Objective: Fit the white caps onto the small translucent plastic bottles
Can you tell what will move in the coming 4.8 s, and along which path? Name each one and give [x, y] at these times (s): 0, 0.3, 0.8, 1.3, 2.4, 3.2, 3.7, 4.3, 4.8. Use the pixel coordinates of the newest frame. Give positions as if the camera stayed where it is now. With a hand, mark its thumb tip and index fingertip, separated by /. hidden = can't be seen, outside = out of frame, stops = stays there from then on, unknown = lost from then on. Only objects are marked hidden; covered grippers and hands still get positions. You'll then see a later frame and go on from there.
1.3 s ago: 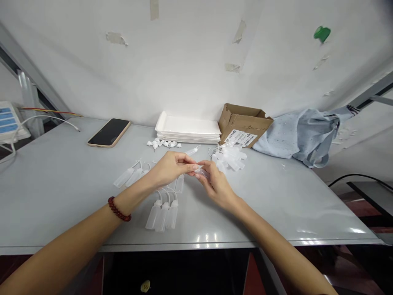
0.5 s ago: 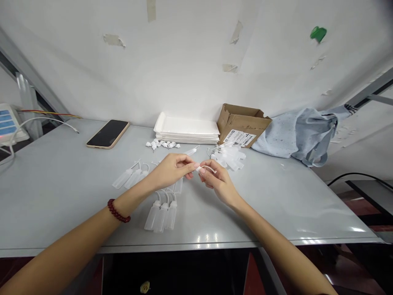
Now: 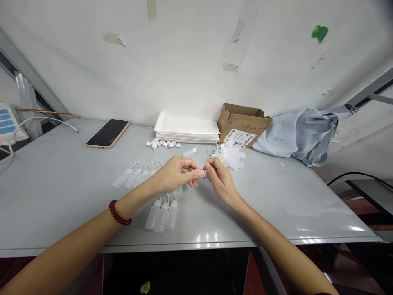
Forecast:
small translucent plastic bottle: [205, 175] [205, 172] [205, 175] [207, 177] [207, 182] [203, 169] [227, 150] [217, 151] [204, 154]
small white bottle cap: [203, 174] [201, 170] [201, 174] [204, 175] [204, 180] [197, 167] [223, 146] [215, 147] [205, 149]
left hand: [205, 173]/[202, 177] [203, 168]/[203, 172] [204, 175]/[205, 178] [204, 176]/[207, 178] [204, 181]/[202, 187] [199, 168]/[197, 171] [158, 146]/[162, 142] [155, 150]/[158, 149] [156, 152]/[159, 149]
right hand: [207, 165]/[206, 171] [203, 169]/[202, 170] [205, 172]/[208, 173] [204, 168]/[208, 169] [200, 165]/[203, 171] [203, 169]/[199, 172] [227, 151]/[226, 146] [205, 171]/[201, 164] [163, 243]/[172, 199]

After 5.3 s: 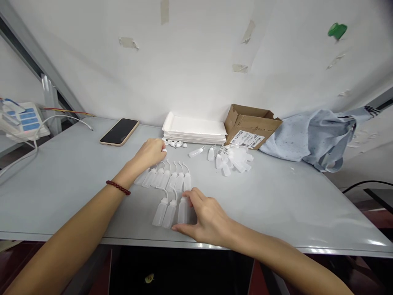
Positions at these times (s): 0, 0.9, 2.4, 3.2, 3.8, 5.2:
small translucent plastic bottle: [183, 212] [209, 176] [211, 177] [211, 177] [213, 182] [211, 183]
small white bottle cap: [174, 154] [201, 168] [204, 174] [206, 174] [209, 180] [209, 181]
right hand: [175, 229]/[181, 199] [209, 183]/[201, 167] [209, 187]/[209, 173] [207, 173]/[209, 175] [211, 168]/[213, 177] [208, 167]/[208, 175]

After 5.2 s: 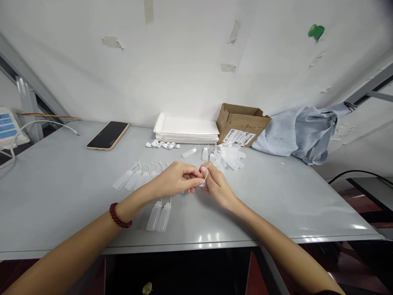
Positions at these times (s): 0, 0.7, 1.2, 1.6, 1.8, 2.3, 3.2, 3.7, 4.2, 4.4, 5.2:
small translucent plastic bottle: [204, 183] [206, 183] [204, 177] [202, 170] [200, 168] [214, 159] [206, 159] stops
small translucent plastic bottle: [164, 218] [164, 218] [164, 218] [164, 218] [164, 218] [164, 218] [164, 218] [164, 217] [172, 206] [190, 179] [202, 169]
small white bottle cap: [203, 181] [203, 180] [199, 173] [198, 167] [194, 164] hidden hidden hidden hidden hidden hidden
small white bottle cap: hidden hidden hidden hidden hidden [156, 144] [152, 148] [152, 151] [166, 152] [174, 153] [197, 159]
left hand: [205, 181]/[202, 187] [203, 175]/[200, 184] [203, 172]/[201, 178] [197, 167]/[197, 170] [194, 162]/[194, 168] [154, 145]/[157, 142] [150, 151]/[152, 153] [152, 153]/[151, 157] unknown
right hand: [201, 167]/[201, 176] [200, 166]/[202, 176] [203, 162]/[205, 180] [200, 167]/[201, 174] [200, 168]/[201, 178] [213, 157]/[213, 150] [164, 232]/[170, 197] [153, 246]/[167, 208] [167, 222]/[174, 193] [185, 192]/[191, 166] [197, 173]/[196, 161]

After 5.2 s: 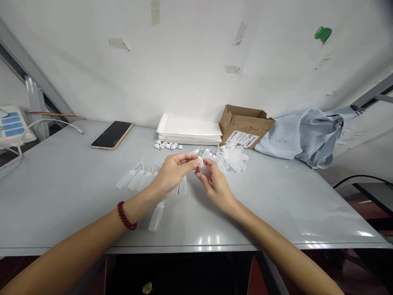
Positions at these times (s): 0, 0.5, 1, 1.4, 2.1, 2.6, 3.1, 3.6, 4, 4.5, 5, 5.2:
small translucent plastic bottle: [204, 170] [204, 171] [203, 172] [201, 173] [199, 174] [204, 181] [198, 173] [202, 178] [205, 178] [224, 154] [223, 156] hidden
small white bottle cap: [200, 161] [200, 164] [199, 167] [199, 168] [196, 170] [198, 174] [194, 169] [196, 172] [199, 172] [220, 149] hidden hidden
left hand: [201, 161]/[201, 159] [201, 163]/[202, 166] [200, 167]/[203, 166] [200, 166]/[201, 165] [197, 169]/[196, 174] [200, 173]/[199, 177] [197, 167]/[194, 172] [200, 169]/[198, 174] [201, 171]/[200, 174] [155, 148]/[158, 143] [157, 151]/[160, 145] [158, 151]/[162, 146]
right hand: [200, 174]/[199, 162] [199, 173]/[200, 165] [199, 175]/[202, 167] [198, 177]/[201, 166] [197, 179]/[198, 167] [199, 176]/[196, 172] [197, 177]/[195, 172] [202, 171]/[197, 184] [202, 170]/[198, 183] [220, 155]/[221, 154] [214, 156]/[222, 147] [180, 193]/[182, 179]

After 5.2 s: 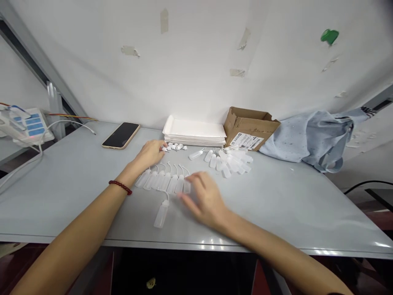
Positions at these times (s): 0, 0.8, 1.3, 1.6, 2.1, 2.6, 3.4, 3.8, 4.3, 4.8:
small translucent plastic bottle: [161, 215] [162, 222] [201, 173] [202, 172] [200, 170] [201, 170] [198, 173] [198, 168] [203, 167] [205, 169]
small white bottle cap: [165, 148] [164, 150] [182, 152] [197, 155] [198, 156] [198, 157] [194, 163] [193, 160] [199, 162] [200, 166]
left hand: [163, 151]/[167, 147] [162, 153]/[166, 150] [183, 156]/[182, 157] [199, 156]/[197, 158] [199, 154]/[200, 157] [200, 156]/[199, 160] [197, 163]/[196, 164] [196, 160]/[194, 162] [202, 162]/[200, 162] [202, 167]/[203, 167]
right hand: [184, 192]/[187, 179] [153, 240]/[164, 206] [193, 183]/[204, 165] [193, 182]/[204, 163] [192, 182]/[202, 161] [193, 182]/[201, 163] [197, 180]/[198, 167] [200, 177]/[195, 161] [200, 172]/[197, 165] [205, 166]/[204, 177]

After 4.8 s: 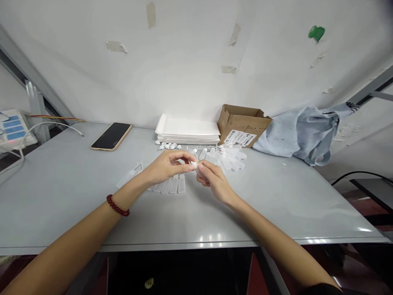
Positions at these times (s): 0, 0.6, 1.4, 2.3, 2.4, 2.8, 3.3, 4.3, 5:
small translucent plastic bottle: [199, 168] [196, 170] [201, 171] [201, 175] [201, 176] [201, 175] [201, 176] [202, 177] [202, 157]
small white bottle cap: [194, 165] [192, 165] [196, 168] [197, 172] [198, 172] [197, 173] [197, 174] [197, 174] [195, 153]
left hand: [196, 166]/[197, 165] [197, 165]/[193, 175] [196, 169]/[196, 171] [197, 170]/[189, 181] [197, 171]/[189, 181] [197, 173]/[194, 179] [196, 173]/[197, 180] [196, 175]/[194, 184] [183, 153]/[184, 157]
right hand: [199, 164]/[199, 175] [195, 171]/[193, 171] [197, 163]/[203, 174] [197, 161]/[202, 174] [197, 162]/[202, 175] [196, 163]/[202, 175] [196, 162]/[200, 174] [195, 164]/[202, 175] [204, 158]/[201, 155]

